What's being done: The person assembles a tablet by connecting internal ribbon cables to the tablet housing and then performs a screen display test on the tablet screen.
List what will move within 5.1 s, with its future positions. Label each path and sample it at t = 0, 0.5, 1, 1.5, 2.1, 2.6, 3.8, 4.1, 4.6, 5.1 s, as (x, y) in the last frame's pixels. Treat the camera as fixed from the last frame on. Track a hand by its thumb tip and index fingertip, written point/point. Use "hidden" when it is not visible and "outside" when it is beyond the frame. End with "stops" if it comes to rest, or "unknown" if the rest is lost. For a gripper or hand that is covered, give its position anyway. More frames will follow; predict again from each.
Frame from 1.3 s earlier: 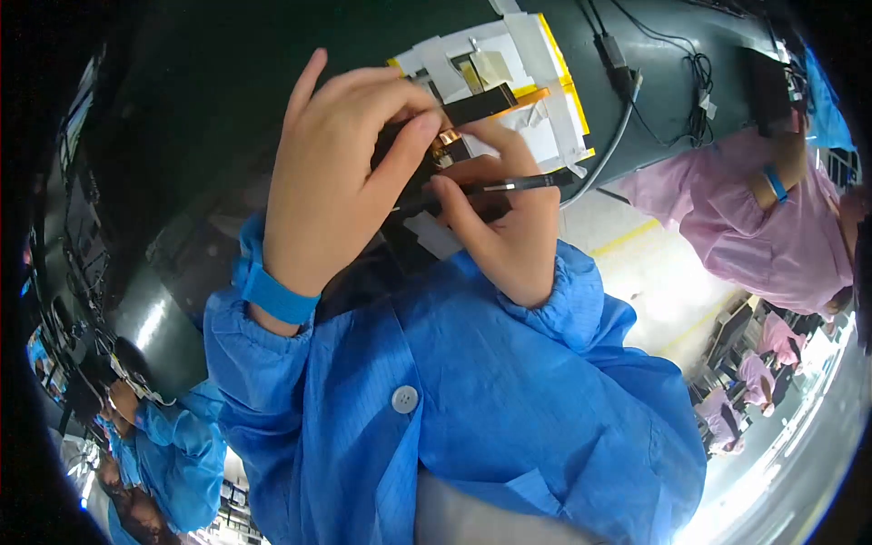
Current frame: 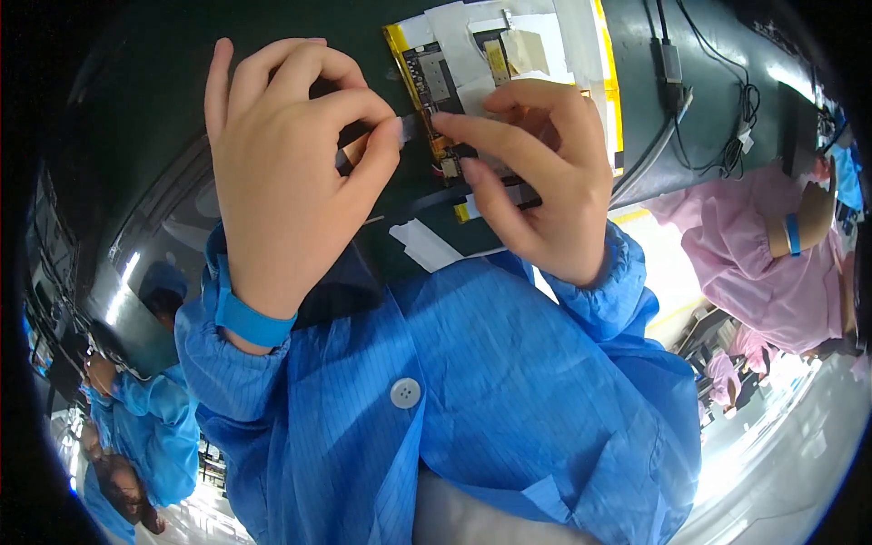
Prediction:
wide ribbon cable: (375, 142) hidden hidden hidden hidden hidden (344, 124) stops
narrow black ribbon cable: (429, 202) (429, 202) (497, 206) (431, 167) (423, 155) (419, 161) (398, 184) stops
left hand: (373, 123)/(365, 124) (400, 187)/(395, 152) (418, 221)/(424, 215) (419, 165)/(434, 149) (412, 148)/(413, 140) (411, 151)/(412, 144) (370, 259)/(338, 169) (368, 319)/(380, 286) (317, 360)/(272, 327) (238, 334)/(143, 306)
right hand: (480, 163)/(461, 129) (507, 190)/(510, 141) (545, 195)/(560, 186) (466, 164)/(482, 150) (499, 173)/(473, 143) (490, 195)/(474, 146) (495, 185)/(476, 148) (559, 77)/(532, 32) (584, 77)/(531, 25) (599, 68)/(567, 17)

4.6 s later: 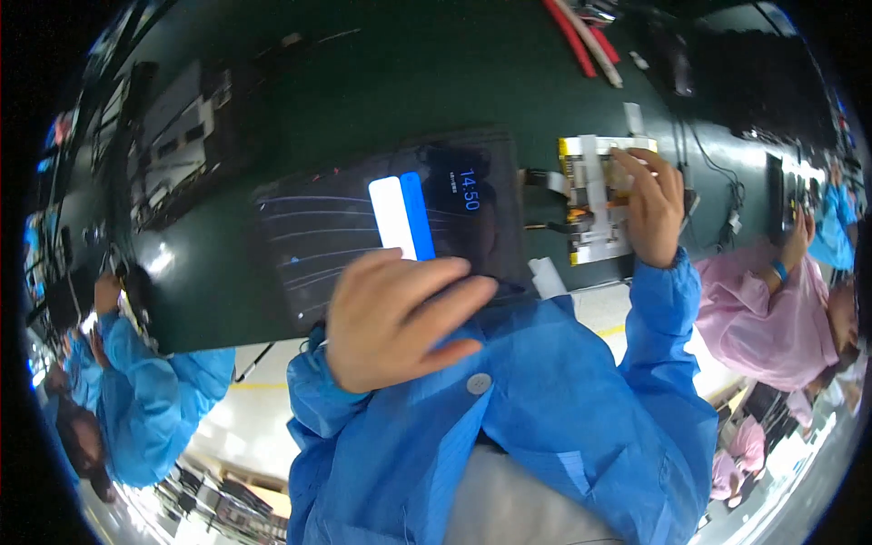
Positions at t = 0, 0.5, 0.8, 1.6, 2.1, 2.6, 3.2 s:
left hand: (465, 338)/(474, 284) (357, 320)/(266, 256) (452, 340)/(425, 275) (290, 280)/(248, 223) (293, 266)/(240, 218) (264, 200)/(260, 194) (207, 233)/(246, 191)
right hand: (640, 185)/(621, 152) (648, 179)/(637, 149) (655, 191)/(657, 156) (484, 304)/(443, 296) (508, 279)/(477, 264) (515, 238)/(486, 205) (473, 299)/(475, 296)

